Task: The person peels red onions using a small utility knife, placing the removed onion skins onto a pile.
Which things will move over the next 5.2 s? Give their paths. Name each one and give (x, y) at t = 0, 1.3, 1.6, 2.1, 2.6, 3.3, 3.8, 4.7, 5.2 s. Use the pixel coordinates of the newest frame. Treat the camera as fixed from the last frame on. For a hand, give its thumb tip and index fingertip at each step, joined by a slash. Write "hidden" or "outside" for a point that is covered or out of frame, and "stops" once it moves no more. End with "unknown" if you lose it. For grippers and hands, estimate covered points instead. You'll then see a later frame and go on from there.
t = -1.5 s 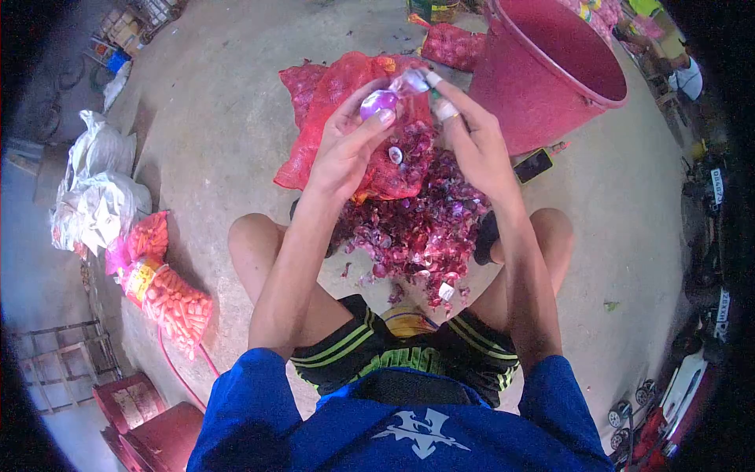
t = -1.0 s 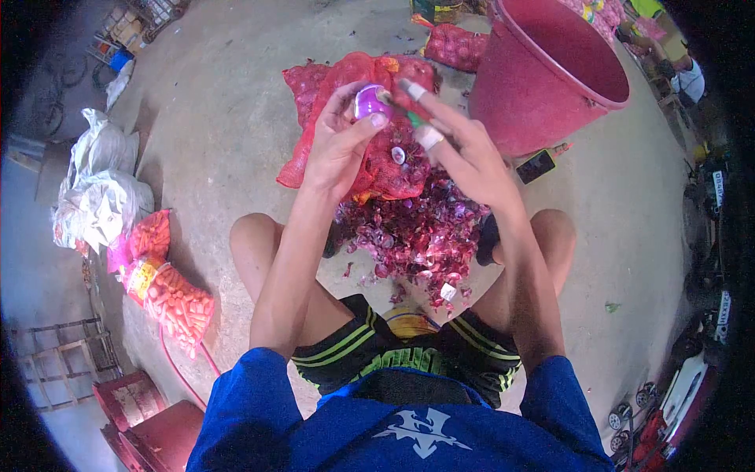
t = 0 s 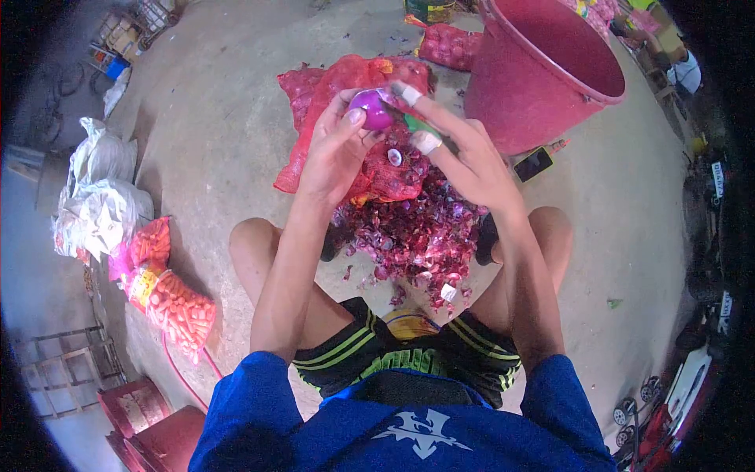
green utility knife: (415, 124) (489, 154) (497, 148) (489, 142) (441, 129) (431, 124) (433, 136) (433, 124) (453, 106)
red onion: hidden hidden hidden hidden (378, 109) (396, 106) stops
left hand: (357, 112)/(362, 89) (402, 95)/(395, 90) (352, 142)/(346, 134) (361, 139)/(353, 123) (385, 135)/(372, 88) (406, 132)/(384, 84) (407, 136)/(379, 87) (409, 137)/(374, 91) (391, 124)/(386, 84)
right hand: (423, 136)/(409, 88) (489, 166)/(488, 146) (498, 157)/(496, 140) (492, 150)/(488, 127) (456, 148)/(456, 91) (440, 142)/(447, 81) (441, 151)/(441, 87) (436, 139)/(424, 88) (462, 125)/(446, 89)

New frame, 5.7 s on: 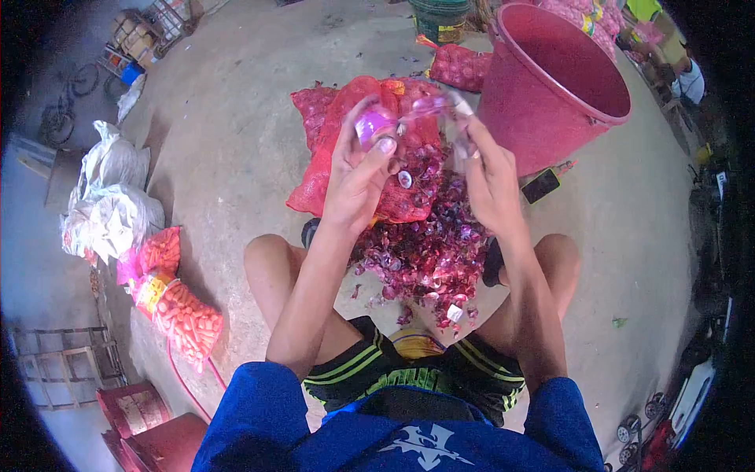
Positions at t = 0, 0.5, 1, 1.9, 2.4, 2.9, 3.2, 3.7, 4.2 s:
green utility knife: (457, 130) (445, 141) (434, 149) (453, 131) (447, 164) (452, 152) (449, 153) (477, 127) (433, 176)
red onion: (376, 127) (375, 121) (388, 125) (405, 136) (400, 138) (410, 147) (411, 148) (400, 151) (386, 153)
left hand: (391, 143)/(371, 101) (383, 138)/(362, 97) (401, 146)/(375, 101) (413, 154)/(400, 112) (415, 161)/(398, 111) (419, 167)/(411, 117) (422, 168)/(413, 118) (425, 169)/(405, 111) (416, 171)/(389, 133)
right hand: (463, 155)/(454, 120) (456, 155)/(462, 107) (433, 164)/(441, 110) (463, 147)/(450, 113) (452, 172)/(444, 119) (462, 164)/(451, 116) (462, 171)/(442, 127) (482, 144)/(474, 108) (437, 190)/(425, 136)

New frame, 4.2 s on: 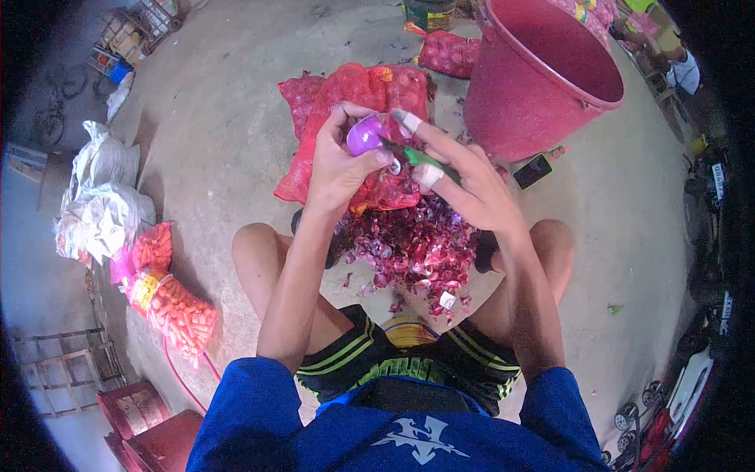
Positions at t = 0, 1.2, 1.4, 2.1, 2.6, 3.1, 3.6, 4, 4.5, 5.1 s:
green utility knife: (416, 157) (441, 106) (479, 86) (480, 107) (479, 107) (469, 113) (477, 128) (416, 149) (451, 99) (414, 138)
red onion: (368, 136) (383, 121) (374, 111) (397, 127) (389, 123) (403, 139) (379, 125) (363, 121) (364, 116) (376, 121)
left hand: (398, 153)/(371, 116) (385, 132)/(382, 93) (373, 126)/(362, 89) (416, 155)/(382, 96) (387, 138)/(378, 93) (407, 167)/(396, 102) (390, 148)/(373, 97) (381, 141)/(356, 100) (382, 138)/(358, 92) (365, 129)/(362, 97)
right hand: (421, 171)/(407, 117) (449, 120)/(441, 88) (475, 104)/(473, 72) (437, 116)/(472, 70) (437, 121)/(455, 77) (433, 130)/(446, 87) (447, 154)/(444, 116) (416, 163)/(410, 106) (454, 113)/(452, 84) (417, 149)/(425, 87)

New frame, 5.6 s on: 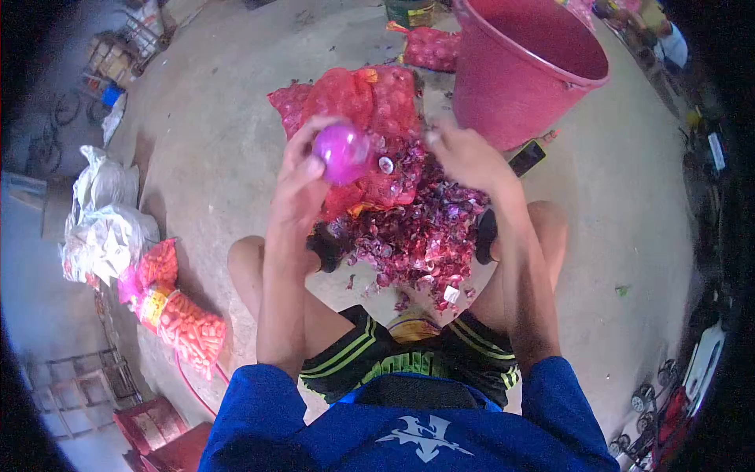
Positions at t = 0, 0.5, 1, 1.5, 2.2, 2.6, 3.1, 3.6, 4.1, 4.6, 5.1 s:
green utility knife: (416, 151) (433, 161) (435, 152) (440, 155) (461, 158) (441, 165) (434, 133) (409, 151) (416, 151) (401, 143) (398, 144)
red onion: hidden hidden hidden hidden hidden hidden (340, 133) (371, 127) (378, 128) (360, 121) (356, 130)
left hand: (312, 166)/(332, 121) outside (384, 133)/(368, 121) (336, 150)/(332, 139) (343, 115)/(343, 107) (349, 113)/(350, 106) (335, 143)/(340, 113) (371, 149)/(357, 103) (399, 156)/(364, 102) (385, 146)/(347, 96) (371, 153)/(350, 109)
right hand: (439, 133)/(439, 109) (431, 170)/(433, 141) (446, 166)/(439, 119) (452, 166)/(438, 123) (474, 174)/(462, 130) (462, 185)/(446, 139) (437, 148)/(431, 123) (416, 168)/(418, 110) (424, 166)/(421, 110) (409, 156)/(404, 105) (407, 161)/(400, 107)

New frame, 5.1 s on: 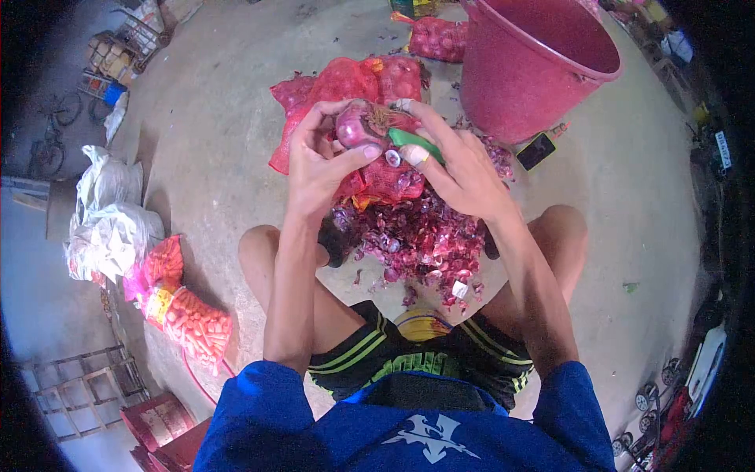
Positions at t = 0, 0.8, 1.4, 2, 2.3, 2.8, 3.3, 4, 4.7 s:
green utility knife: (407, 139) (404, 127) (431, 131) (501, 95) (413, 129) (400, 149) (410, 141) (398, 143) (385, 141)
red onion: (361, 125) (365, 127) (352, 107) (326, 101) (333, 106) (347, 121) (350, 121) (340, 125) (352, 137)
left hand: (378, 150)/(354, 102) (379, 147)/(354, 100) (362, 141)/(358, 84) (319, 116)/(329, 94) (343, 130)/(322, 83) (360, 151)/(336, 91) (366, 144)/(337, 97) (360, 144)/(325, 102) (361, 151)/(350, 112)
right hand: (417, 157)/(409, 100) (414, 143)/(395, 100) (444, 116)/(410, 92) (507, 82)/(479, 65) (434, 140)/(425, 88) (419, 160)/(403, 102) (422, 159)/(414, 103) (397, 157)/(392, 121) (402, 151)/(376, 123)

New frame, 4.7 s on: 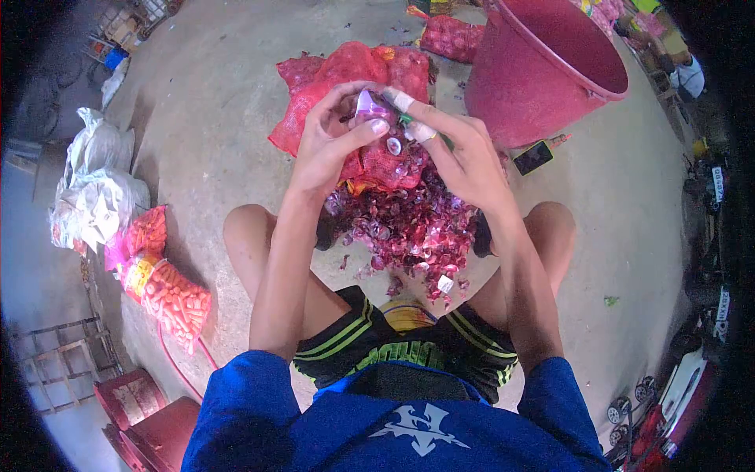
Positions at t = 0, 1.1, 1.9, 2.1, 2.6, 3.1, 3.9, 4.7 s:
green utility knife: (407, 119) (412, 119) (409, 119) (410, 116) (414, 116) (434, 94) (476, 94) (484, 90)
red onion: (374, 111) (361, 93) (359, 88) (363, 92) (375, 99) (382, 114) (402, 132) (410, 119)
left hand: (383, 125)/(373, 87) (380, 122)/(342, 67) (381, 116)/(334, 64) (388, 120)/(344, 64) (392, 128)/(361, 68) (385, 123)/(374, 80) (416, 163)/(408, 101) (415, 141)/(403, 92)
right hand: (422, 131)/(401, 101) (423, 136)/(421, 82) (418, 135)/(424, 81) (418, 133)/(422, 83) (429, 133)/(422, 83) (443, 111)/(431, 82) (438, 106)/(460, 66) (440, 104)/(460, 69)

